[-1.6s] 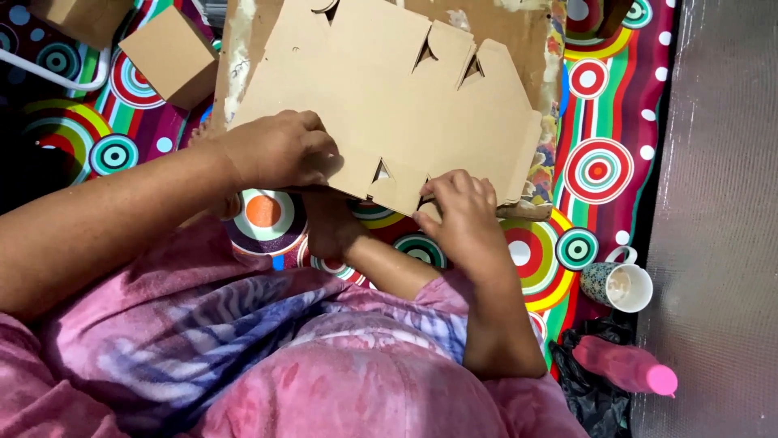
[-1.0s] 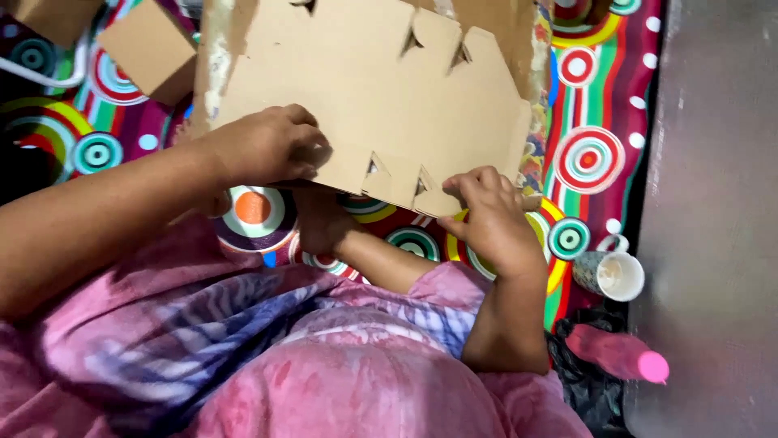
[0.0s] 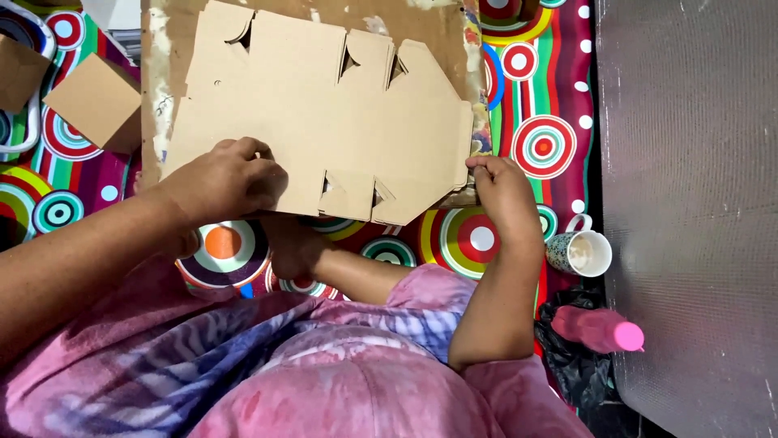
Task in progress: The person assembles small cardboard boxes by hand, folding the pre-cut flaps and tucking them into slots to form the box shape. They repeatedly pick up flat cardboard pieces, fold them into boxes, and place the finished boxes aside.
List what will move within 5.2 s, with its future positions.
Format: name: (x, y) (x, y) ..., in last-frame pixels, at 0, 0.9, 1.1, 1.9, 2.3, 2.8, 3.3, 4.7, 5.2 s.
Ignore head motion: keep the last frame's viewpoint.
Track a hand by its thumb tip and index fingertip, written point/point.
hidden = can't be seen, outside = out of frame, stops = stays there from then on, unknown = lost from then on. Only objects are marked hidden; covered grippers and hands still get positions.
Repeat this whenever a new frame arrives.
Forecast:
brown die-cut cardboard box blank: (316, 122) (316, 125) (314, 126) (318, 124) (331, 126) (320, 112) (329, 150) (329, 123) (322, 120)
left hand: (269, 200)/(277, 173) (269, 201)/(278, 173) (269, 201)/(278, 173) (287, 203)/(287, 172) (310, 212)/(315, 180) (296, 112)/(303, 115) (350, 191)/(345, 185) (333, 198)/(341, 194) (334, 202)/(352, 185)
right hand: (478, 172)/(466, 163) (486, 173)/(468, 164) (484, 176)/(467, 165) (468, 160)/(474, 143) (493, 159)/(502, 153) (491, 176)/(529, 151) (382, 187)/(379, 174) (391, 168)/(395, 163) (382, 171)/(378, 172)

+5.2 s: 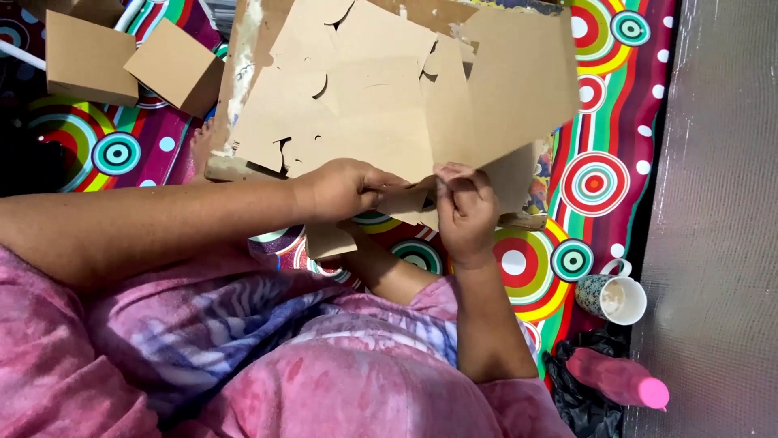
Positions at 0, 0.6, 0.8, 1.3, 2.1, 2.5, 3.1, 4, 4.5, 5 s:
brown die-cut cardboard box blank: (391, 116) (392, 117) (392, 117) (395, 113) (399, 117) (402, 119) (407, 119) (402, 114) (422, 121) (410, 120)
left hand: (383, 197)/(403, 184) (387, 196)/(399, 186) (382, 195)/(396, 188) (394, 194)/(400, 188) (360, 182)/(371, 169) (374, 184)/(400, 171) (378, 182)/(394, 179) (386, 213)/(389, 171) (333, 164)/(333, 157) (362, 163)/(365, 157)
right hand: (440, 177)/(435, 177) (431, 177)/(427, 169) (424, 177)/(423, 169) (419, 187)/(414, 171) (422, 187)/(420, 177) (414, 191)/(408, 180) (421, 196)/(410, 182) (427, 180)/(416, 155) (455, 178)/(456, 169) (440, 182)/(438, 171)

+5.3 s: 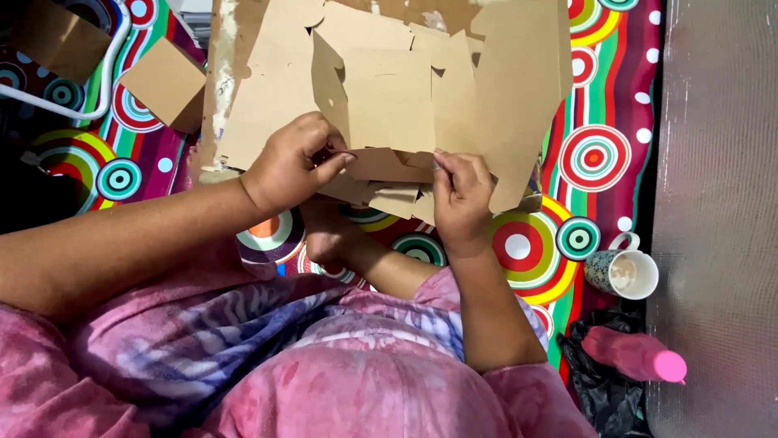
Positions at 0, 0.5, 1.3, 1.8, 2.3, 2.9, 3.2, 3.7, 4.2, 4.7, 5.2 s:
brown die-cut cardboard box blank: (401, 105) (399, 105) (400, 114) (394, 107) (403, 109) (380, 115) (346, 122) (337, 126) (365, 140) (371, 134) (364, 132)
left hand: (346, 156)/(341, 148) (348, 153)/(342, 147) (359, 165)/(348, 163) (374, 170)/(380, 150) (385, 200)/(382, 162) (341, 178)/(343, 168) (372, 199)/(363, 182) (276, 143)/(300, 130) (295, 189)/(329, 145) (320, 191)/(341, 154) (337, 184)/(346, 177)
right hand: (440, 164)/(435, 154) (425, 170)/(421, 160) (410, 168)/(409, 168) (413, 171)/(402, 143) (397, 184)/(398, 179) (382, 200)/(394, 175) (400, 197)/(393, 180) (365, 207)/(351, 179) (434, 186)/(422, 186) (411, 199)/(417, 191) (406, 186)/(412, 179)

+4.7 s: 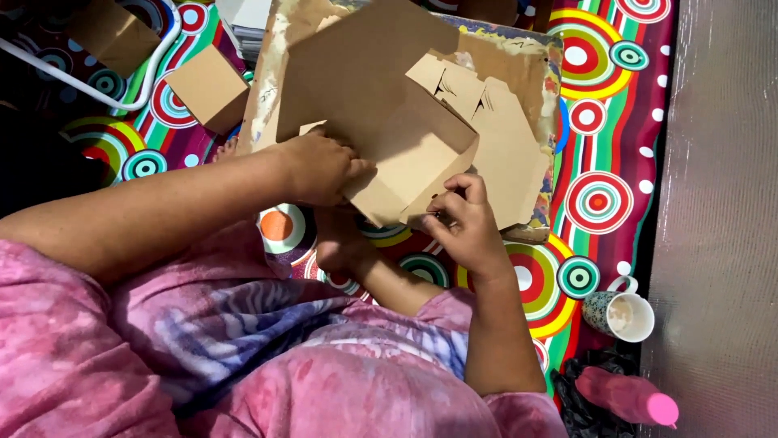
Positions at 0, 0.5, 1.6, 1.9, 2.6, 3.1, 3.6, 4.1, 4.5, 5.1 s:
brown die-cut cardboard box blank: (399, 152) (394, 150) (397, 144) (402, 146) (402, 139) (406, 143) (412, 149) (418, 151) (414, 150) (406, 149)
left hand: (343, 199)/(366, 168) (362, 194)/(370, 189) (380, 178)/(387, 174) (382, 180)/(386, 176) (383, 178)/(399, 169) (387, 180)/(398, 178) (391, 190)/(395, 185) (388, 193)/(388, 184) (387, 195)/(387, 188) (321, 199)/(342, 168)
right hand: (430, 216)/(437, 209) (427, 203)/(434, 197) (442, 189)/(443, 191) (453, 187)/(453, 187) (425, 195)/(410, 179) (441, 192)/(442, 191) (429, 203)/(429, 198) (427, 197)/(433, 196) (416, 203)/(418, 193) (423, 200)/(424, 201)

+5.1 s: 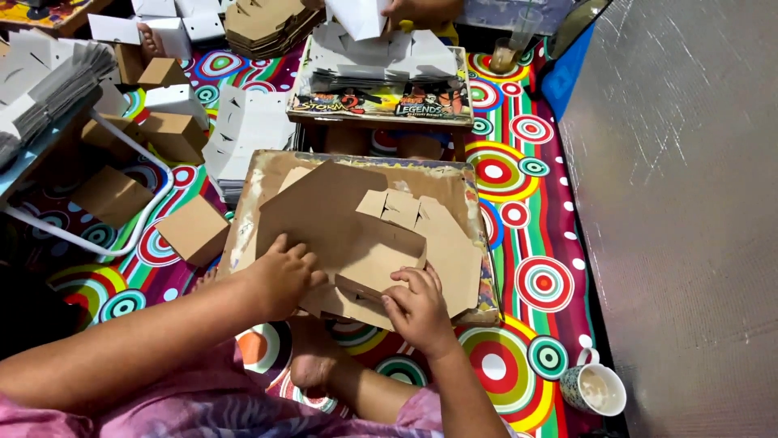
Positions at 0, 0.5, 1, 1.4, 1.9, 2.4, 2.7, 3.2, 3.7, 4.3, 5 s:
brown die-cut cardboard box blank: (365, 255) (364, 261) (367, 250) (368, 249) (369, 247) (372, 246) (375, 247) (373, 250) (377, 255) (385, 260) (384, 264)
left hand: (294, 308)/(312, 279) (337, 272)/(319, 270) (345, 272)/(337, 271) (347, 268)/(336, 270) (340, 266)/(335, 261) (351, 263)/(340, 269) (356, 272)/(346, 275) (368, 286)/(375, 262) (360, 326)/(361, 293) (354, 307)/(372, 278) (335, 316)/(358, 289)
right hand: (384, 296)/(386, 297) (390, 294)/(393, 303) (387, 293)/(389, 299) (381, 295)/(380, 283) (390, 286)/(392, 291) (388, 287)/(392, 291) (385, 290)/(390, 291) (390, 296)/(404, 271) (485, 268)/(472, 241) (438, 282)/(434, 275) (487, 276)/(495, 252)

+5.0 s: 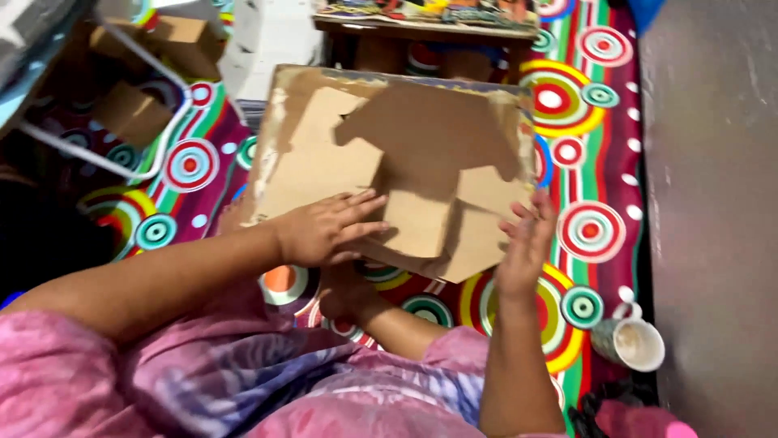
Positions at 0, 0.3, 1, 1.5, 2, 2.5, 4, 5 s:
brown die-cut cardboard box blank: (416, 201) (413, 188) (400, 186) (389, 179) (410, 198) (389, 188) (371, 190) (372, 188)
left hand: (360, 253)/(385, 227) (351, 221)/(353, 211) (384, 262)/(416, 238) (382, 256)/(394, 231) (379, 252)/(382, 239) (374, 247)/(362, 224) (387, 228)/(385, 229) (357, 187)/(336, 137)
right hand: (533, 222)/(545, 194) (476, 223)/(469, 220) (464, 208)/(468, 209) (460, 181)/(458, 173) (464, 226)/(487, 211) (422, 230)/(439, 199) (412, 222)/(418, 209) (399, 235)/(398, 224)

